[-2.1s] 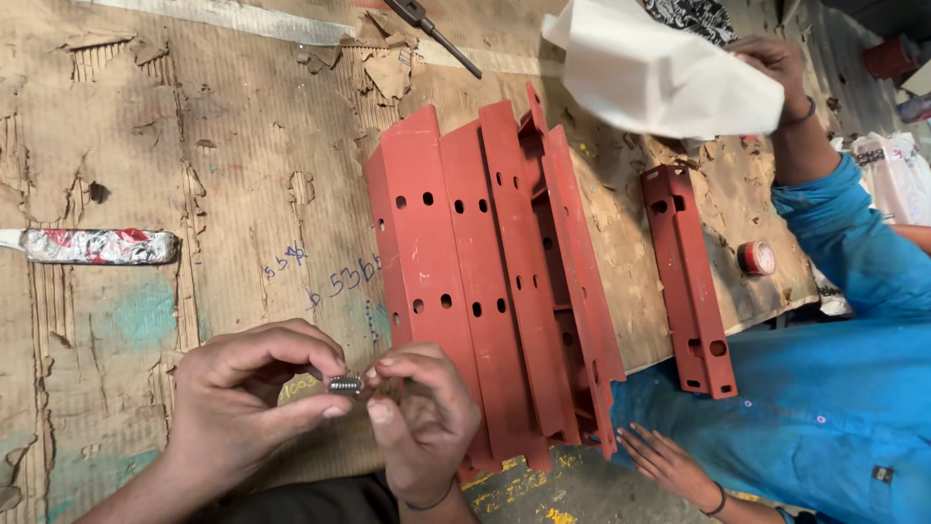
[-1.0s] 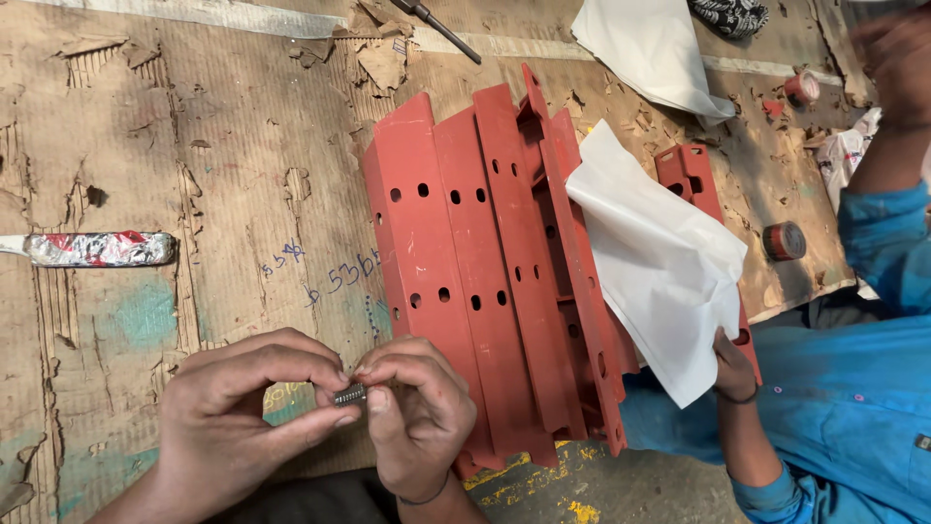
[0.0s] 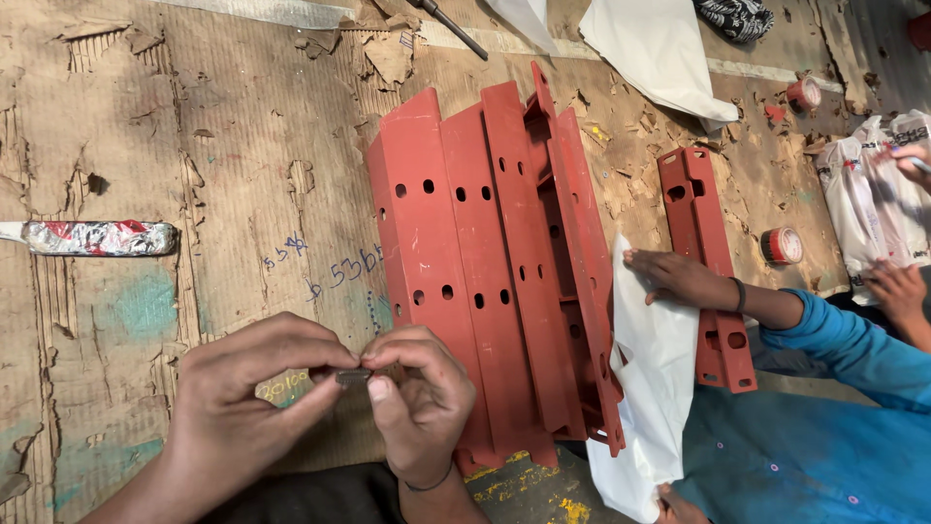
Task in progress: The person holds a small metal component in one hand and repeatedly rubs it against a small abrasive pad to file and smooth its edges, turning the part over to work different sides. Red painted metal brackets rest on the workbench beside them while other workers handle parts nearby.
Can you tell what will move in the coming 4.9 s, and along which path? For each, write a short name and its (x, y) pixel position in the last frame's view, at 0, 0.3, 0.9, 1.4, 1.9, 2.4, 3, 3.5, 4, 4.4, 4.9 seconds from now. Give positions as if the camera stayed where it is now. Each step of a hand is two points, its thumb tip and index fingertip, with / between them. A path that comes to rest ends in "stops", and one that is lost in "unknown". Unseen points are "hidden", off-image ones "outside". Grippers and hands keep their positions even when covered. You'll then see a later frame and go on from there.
small threaded metal tap piece: (354, 377) (353, 376) (347, 370) (351, 385) (346, 403) (341, 412) (354, 390) hidden hidden hidden hidden
flat metal blade with tape-wrapped handle: (80, 237) (80, 237) (80, 237) (80, 237) (80, 237) (80, 237) (80, 237) (80, 237) (95, 258) (50, 235) (359, 234)
left hand: (337, 379)/(342, 356) (344, 369)/(345, 341) (338, 386)/(338, 354) (334, 406)/(335, 372) (338, 419)/(339, 377) (332, 428)/(341, 387) (345, 403)/(360, 379) (354, 346)/(373, 319) (362, 291)/(366, 276) (373, 358)/(385, 331) (382, 484)/(406, 478)
right hand: (373, 378)/(376, 363) (366, 376)/(380, 364) (366, 366)/(372, 353) (361, 376)/(372, 369) (361, 399)/(375, 390) (356, 412)/(374, 402) (363, 390)/(377, 376) (214, 307)/(224, 253) (181, 277)/(185, 255) (163, 257)/(169, 231) (505, 320)/(509, 288)

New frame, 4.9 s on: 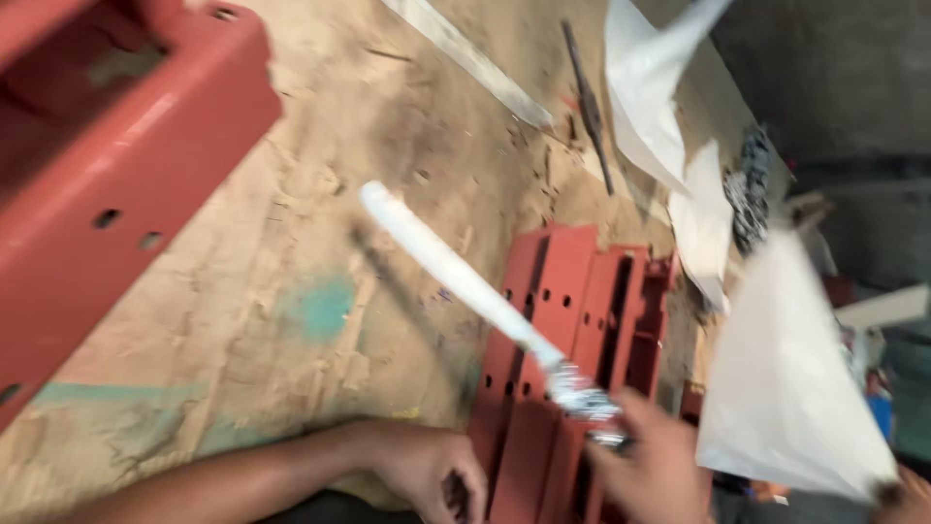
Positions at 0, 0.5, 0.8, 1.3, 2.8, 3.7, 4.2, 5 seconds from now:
small threaded metal tap piece: hidden (292, 223) (336, 245) (345, 266) (415, 351) (411, 356) (421, 382) (423, 372)
flat metal blade with tape-wrapped handle: (495, 310) (367, 306) (357, 279) (441, 350) (451, 352) (443, 363) (471, 387) (454, 369)
left hand: outside (276, 233)/(290, 216) (321, 251)/(345, 226) (330, 279)/(352, 259) (401, 361)/(414, 335) (402, 367)/(414, 343) (408, 393)/(424, 365) (409, 388)/(417, 348)
right hand: (590, 438)/(601, 414) (380, 318)/(403, 292) (346, 271)/(366, 265) (443, 338)/(434, 335) (444, 361)/(454, 350) (435, 377)/(442, 362) (469, 395)/(468, 383) (453, 382)/(466, 371)

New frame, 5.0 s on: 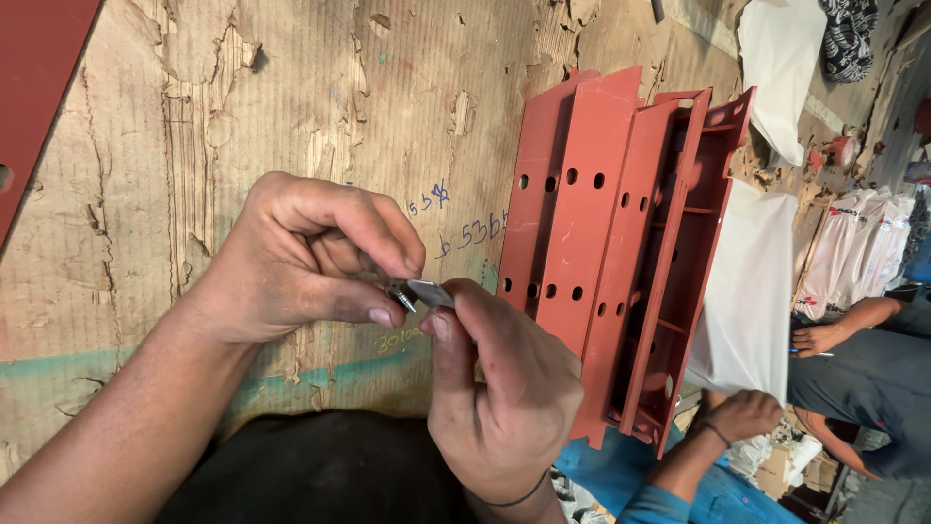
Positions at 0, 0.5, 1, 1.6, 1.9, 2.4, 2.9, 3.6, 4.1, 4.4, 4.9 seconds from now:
small threaded metal tap piece: (402, 297) (401, 289) (401, 343) (395, 343) (401, 341) (403, 327) (410, 323) (403, 322) (407, 314) (412, 317) (423, 319)
flat metal blade with tape-wrapped handle: (433, 295) (425, 289) (439, 352) (442, 353) (427, 354) (473, 333) (447, 353) (421, 349) (438, 357) (465, 350) (449, 328)
left hand: (389, 318)/(388, 269) (392, 302)/(388, 268) (381, 348)/(396, 313) (370, 369)/(382, 320) (380, 365)/(388, 317) (389, 347)/(394, 308) (394, 341)/(398, 301) (392, 338)/(395, 302) (392, 330)/(395, 296) (397, 333)/(405, 297) (410, 331)/(417, 300)
right hand: (442, 307)/(456, 292) (436, 302)/(448, 284) (458, 347)/(438, 335) (451, 359)/(468, 343) (431, 354)/(452, 340) (465, 331)/(487, 320) (445, 351)/(464, 341) (426, 345)/(443, 331) (441, 348)/(457, 339) (451, 340)/(448, 337) (444, 333)/(440, 322)

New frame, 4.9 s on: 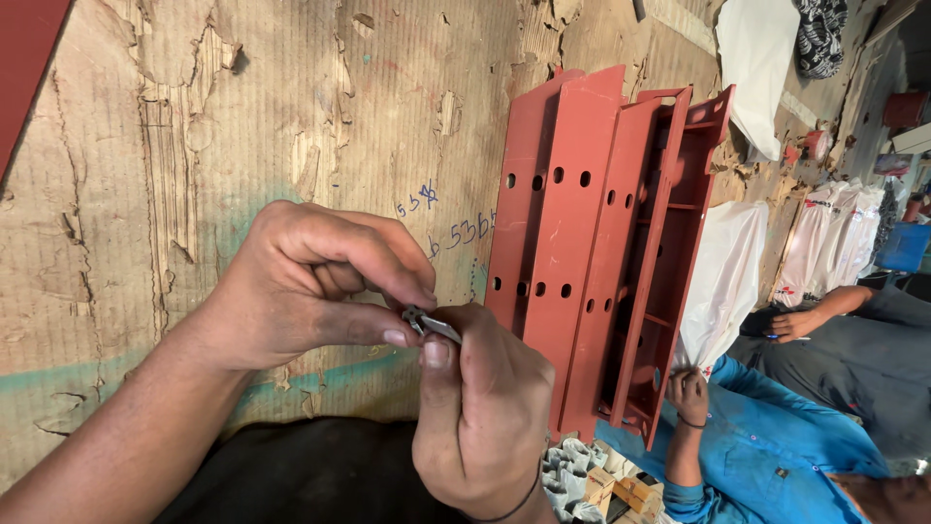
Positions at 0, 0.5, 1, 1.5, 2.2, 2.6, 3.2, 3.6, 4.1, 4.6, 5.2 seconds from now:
small threaded metal tap piece: (415, 320) (407, 326) (411, 326) (411, 305) (410, 269) (411, 275) (408, 270) (405, 275) (340, 176) (320, 166) (320, 167)
flat metal blade with tape-wrapped handle: (441, 329) (430, 328) (459, 338) (428, 314) (470, 306) (436, 300) (438, 279) (464, 314) (398, 287) (372, 287) (359, 291)
left hand: (401, 333)/(407, 302) (393, 337)/(405, 311) (395, 339)/(400, 304) (401, 321)/(398, 296) (404, 278)/(408, 249) (405, 291)/(406, 256) (401, 275)/(402, 250) (392, 283)/(391, 260) (321, 186)/(353, 176) (305, 175)/(330, 181) (297, 180)/(326, 172)
right hand: (436, 334)/(431, 323) (438, 342)/(430, 371) (452, 342)/(440, 345) (440, 329)/(439, 307) (472, 314)/(460, 274) (447, 317)/(441, 280) (448, 297)/(446, 251) (456, 308)/(445, 307) (391, 306)/(378, 317) (371, 302)/(362, 333) (370, 322)/(372, 277)

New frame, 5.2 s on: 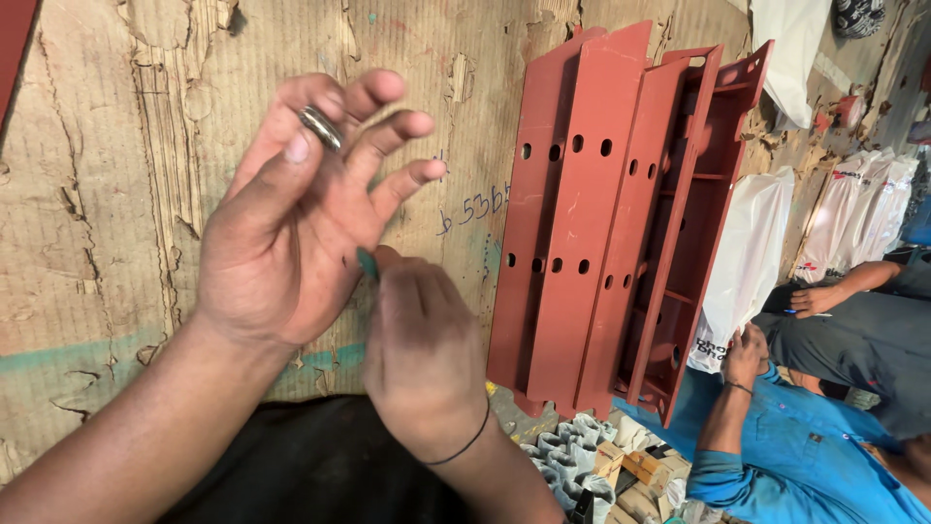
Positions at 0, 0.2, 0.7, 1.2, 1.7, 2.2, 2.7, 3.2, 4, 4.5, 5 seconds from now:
small threaded metal tap piece: (321, 128) (289, 108) (347, 183) (409, 281) (405, 273) (410, 311) (419, 311) (426, 303) (428, 334) (433, 331) (438, 322)
flat metal blade with tape-wrapped handle: (368, 265) (337, 296) (465, 338) (448, 302) (436, 292) (455, 325) (460, 317) (458, 307) (478, 341) (471, 337) (465, 324)
left hand: (296, 142)/(328, 134) (273, 125)/(300, 122) (328, 194)/(353, 187) (391, 295)/(399, 271) (393, 284)/(403, 263) (388, 321)/(406, 295) (399, 332)/(404, 297) (411, 313)/(403, 286) (407, 343)/(417, 317) (414, 346)/(414, 314) (425, 337)/(424, 309)
right hand: (380, 297)/(381, 250) (352, 325)/(360, 270) (447, 333)/(421, 326) (441, 311)/(441, 298) (429, 316)/(426, 325) (447, 334)/(436, 341) (454, 321)/(450, 314) (456, 310)/(452, 304) (472, 346)/(454, 365) (461, 331)/(461, 328) (458, 326)/(458, 331)

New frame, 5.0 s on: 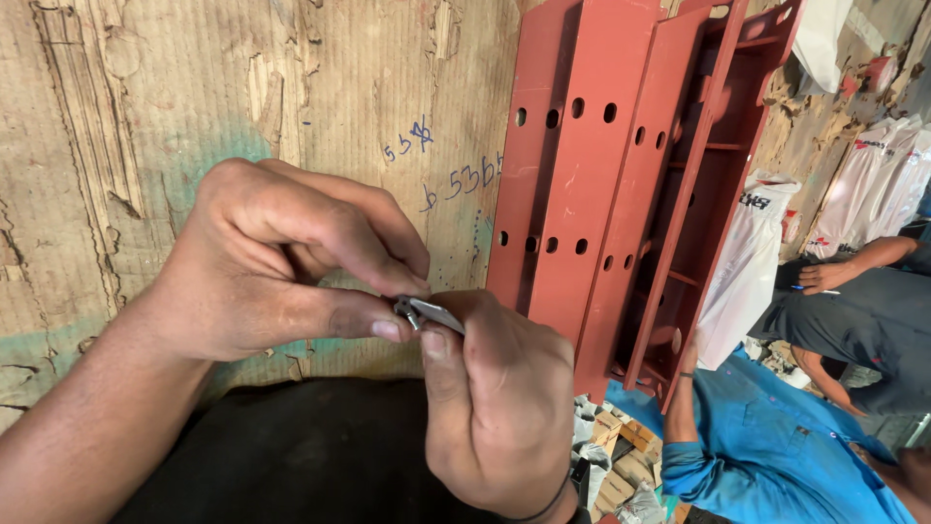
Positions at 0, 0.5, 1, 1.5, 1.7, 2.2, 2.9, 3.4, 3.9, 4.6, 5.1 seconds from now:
small threaded metal tap piece: (407, 313) (421, 345) (416, 333) (417, 325) (416, 315) (423, 349) (423, 334) (424, 327) (420, 321) (352, 160) (266, 105)
flat metal blade with tape-wrapped handle: (438, 316) (454, 345) (461, 355) (449, 340) (447, 330) (461, 353) (466, 356) (463, 350) (454, 330) (384, 311) (335, 303)
left hand: (394, 330)/(392, 300) (396, 351)/(408, 328) (398, 344)/(395, 317) (399, 339)/(404, 303) (400, 330)/(404, 298) (401, 355)/(415, 323) (395, 347)/(409, 313) (400, 347)/(411, 309) (408, 338)/(413, 302) (329, 162)/(361, 181) (239, 118)/(279, 141)
right hand: (429, 319)/(430, 324) (453, 349)/(434, 374) (447, 344)/(443, 351) (441, 326)/(449, 322) (439, 322)/(445, 316) (460, 368)/(439, 396) (454, 346)/(448, 346) (453, 341)/(452, 337) (441, 335)/(448, 340) (393, 336)/(378, 324) (338, 311)/(347, 271)

